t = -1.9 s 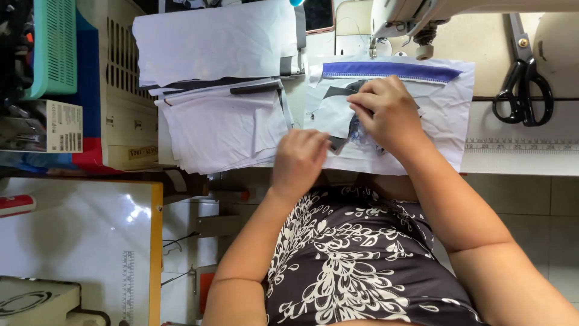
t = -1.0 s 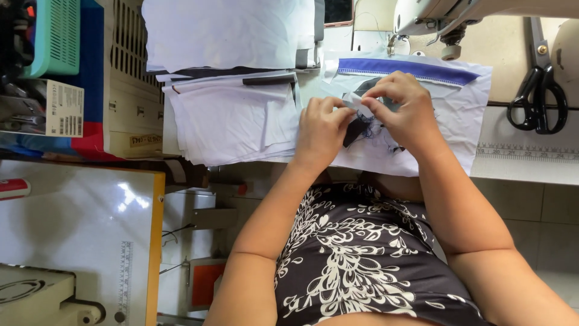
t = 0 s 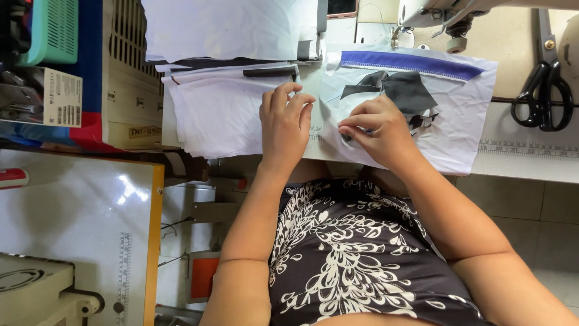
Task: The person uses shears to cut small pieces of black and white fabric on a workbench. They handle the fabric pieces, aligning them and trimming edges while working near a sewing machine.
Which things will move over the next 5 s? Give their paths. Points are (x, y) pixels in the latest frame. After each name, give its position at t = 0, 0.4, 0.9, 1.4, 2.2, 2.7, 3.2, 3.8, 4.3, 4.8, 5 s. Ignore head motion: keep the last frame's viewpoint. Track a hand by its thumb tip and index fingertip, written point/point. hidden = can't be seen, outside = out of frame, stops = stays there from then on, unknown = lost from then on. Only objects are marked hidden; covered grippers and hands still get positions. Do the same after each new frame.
blue, black and white fabric panel: hidden hidden hidden hidden outside outside (362, 50) (422, 88) (412, 127) (413, 127) (420, 127)
small white and black fabric piece with striped trim: hidden hidden hidden hidden hidden outside outside (328, 48) (333, 94) stops
left hand: (308, 105)/(309, 104) (303, 115)/(306, 109) (320, 62)/(323, 72) (337, 99)/(341, 96) outside outside outside (346, 52)/(343, 50) (340, 98)/(337, 98) (337, 93)/(334, 96) (347, 93)/(338, 102)
right hand: (342, 125)/(343, 125) (364, 110)/(367, 109) (380, 107)/(379, 96) (364, 83)/(362, 80) (404, 100)/(395, 89) (379, 79)/(367, 73) (381, 77)/(378, 75) (495, 120)/(504, 94) (474, 130)/(481, 109) (483, 133)/(490, 110) (497, 137)/(506, 119)

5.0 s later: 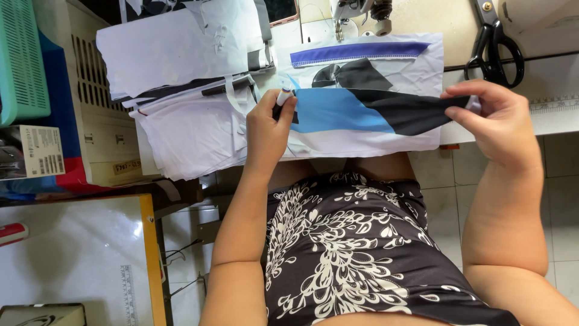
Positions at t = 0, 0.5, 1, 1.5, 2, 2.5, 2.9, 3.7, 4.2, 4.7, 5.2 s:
blue, black and white fabric panel: (371, 116) (386, 125) (527, 92) (443, 115) (406, 102) (415, 116) (402, 124) (373, 115) (373, 113) (373, 113) (375, 107)
small white and black fabric piece with striped trim: (284, 98) (353, 93) (392, 76) hidden hidden hidden hidden hidden hidden hidden hidden
left hand: (294, 98)/(289, 108) (363, 98)/(365, 94) (394, 83)/(386, 84) (440, 92)/(451, 44) (339, 99)/(308, 61) (413, 109)/(420, 79) (366, 95)/(362, 103) (305, 113)/(302, 100) (298, 107)/(302, 93) (300, 104)/(305, 92) (305, 94)/(302, 74)
right hand: (447, 110)/(451, 92) (369, 107)/(367, 89) outside (443, 97)/(438, 90) (420, 73)/(413, 61) (417, 98)/(416, 99) (425, 130)/(434, 121) (436, 90)/(435, 77) (440, 89)/(437, 66) (453, 68)/(444, 55) (461, 60)/(458, 43)

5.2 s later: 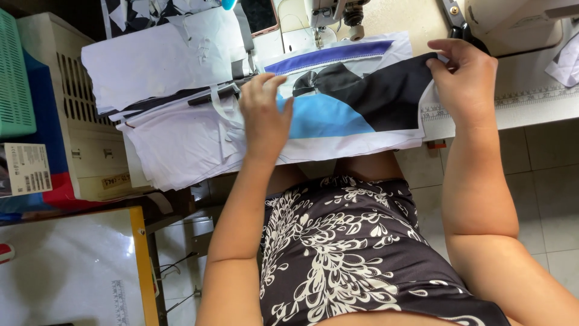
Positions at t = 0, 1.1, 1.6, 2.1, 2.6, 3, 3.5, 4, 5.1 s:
black-handled tailor shears: (457, 21) (504, 69) (462, 158) (445, 141) (446, 139) (439, 123) (443, 128) (433, 112) (472, 107)
blue, black and white fabric panel: (356, 109) (358, 119) (360, 122) (360, 124) (360, 123) (360, 123) (360, 122) (360, 123) (346, 119)
left hand: (290, 99)/(285, 80) (419, 61)/(423, 67) (425, 55)/(431, 61) (423, 56)/(431, 63) (424, 56)/(430, 62) (426, 58)/(431, 65) (422, 54)/(429, 61) (427, 60)/(434, 68) (356, 71)/(364, 74)
right hand: (432, 61)/(429, 45) (488, 108)/(495, 103) (441, 204)/(469, 183) (426, 185)/(452, 169) (428, 184)/(456, 167) (419, 169)/(451, 149) (425, 173)/(453, 157) (411, 159)/(447, 135) (458, 155)/(472, 142)

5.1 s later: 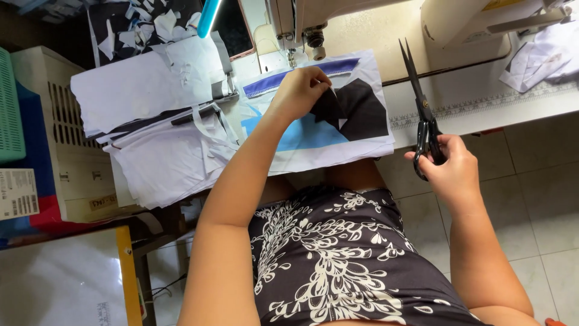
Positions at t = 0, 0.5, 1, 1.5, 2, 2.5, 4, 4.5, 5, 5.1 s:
black-handled tailor shears: (425, 113) (437, 94) (426, 57) (424, 57) (413, 53) stops
blue, black and white fabric panel: (321, 134) (321, 134) (321, 134) (321, 134) (321, 134) (324, 131) hidden hidden (461, 82) (461, 82)
black triangular fabric piece: (327, 107) (328, 104) (311, 87) (309, 93) stops
thin white fabric strip: (203, 129) (203, 129) (203, 129) (203, 129) (199, 127) (191, 135) hidden hidden hidden hidden
left hand: (321, 86)/(329, 89) (340, 113)/(333, 82) (345, 130)/(336, 93) (233, 126)/(237, 113) (206, 141)/(203, 139) (176, 137)/(174, 134) (257, 151)/(247, 154) (250, 152)/(246, 157) (289, 138)/(278, 128) (294, 133)/(283, 119)
right hand: (421, 159)/(433, 146) (424, 135)/(455, 121) (416, 96)/(447, 79) (422, 96)/(436, 81) (303, 128)/(299, 127) (248, 148)/(243, 145) unknown

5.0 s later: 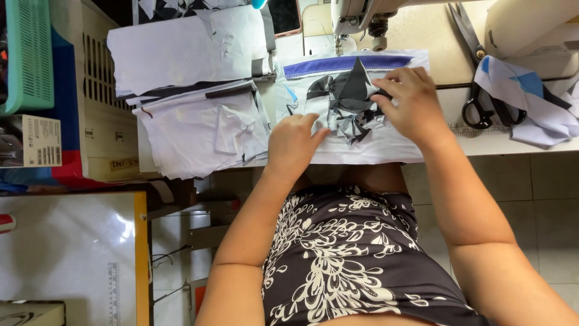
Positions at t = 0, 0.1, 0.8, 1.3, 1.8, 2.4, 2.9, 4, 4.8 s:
black triangular fabric piece: (355, 83) (355, 83) (425, 93) (390, 136) stops
small white and black fabric piece with striped trim: (395, 98) (395, 98) (395, 98) (396, 97) (448, 87) (406, 92) (405, 89) (405, 85) (410, 83)
dark gray fabric patch: (353, 102) (353, 102) (362, 86) (362, 87) (377, 85) (375, 89) (376, 88) (386, 88) (387, 79)
left hand: (326, 128)/(316, 116) (332, 124)/(323, 107) (367, 98)/(358, 99) (360, 95)/(355, 97) (378, 83)/(373, 84) (370, 109)/(374, 95) (389, 116)/(385, 89) (378, 84)/(377, 81) (383, 95)/(385, 81)
right hand: (376, 96)/(376, 83) (370, 93)/(373, 83) (431, 105)/(430, 100) (400, 99)/(414, 96) (454, 77)/(463, 73) (408, 81)/(408, 73) (419, 79)/(420, 76) (419, 74)/(422, 76) (429, 78)/(429, 75)

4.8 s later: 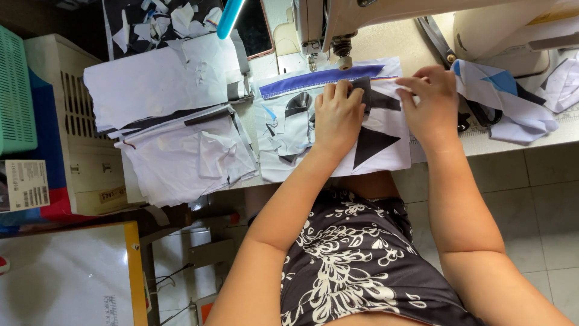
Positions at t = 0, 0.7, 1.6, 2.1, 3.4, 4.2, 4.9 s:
dark gray fabric patch: (360, 93) (346, 101) stops
left hand: (360, 107)/(359, 95) (303, 106)/(303, 97) (214, 148)/(214, 145) (273, 125)/(273, 120) (201, 149)/(197, 140) (178, 154)/(181, 155) (166, 168)/(165, 164)
right hand: (402, 88)/(401, 85) (342, 120)/(341, 118) (277, 152)/(268, 142) (300, 111)/(297, 101) (282, 132)/(278, 123) (229, 164)/(224, 158) (237, 180)/(235, 179)

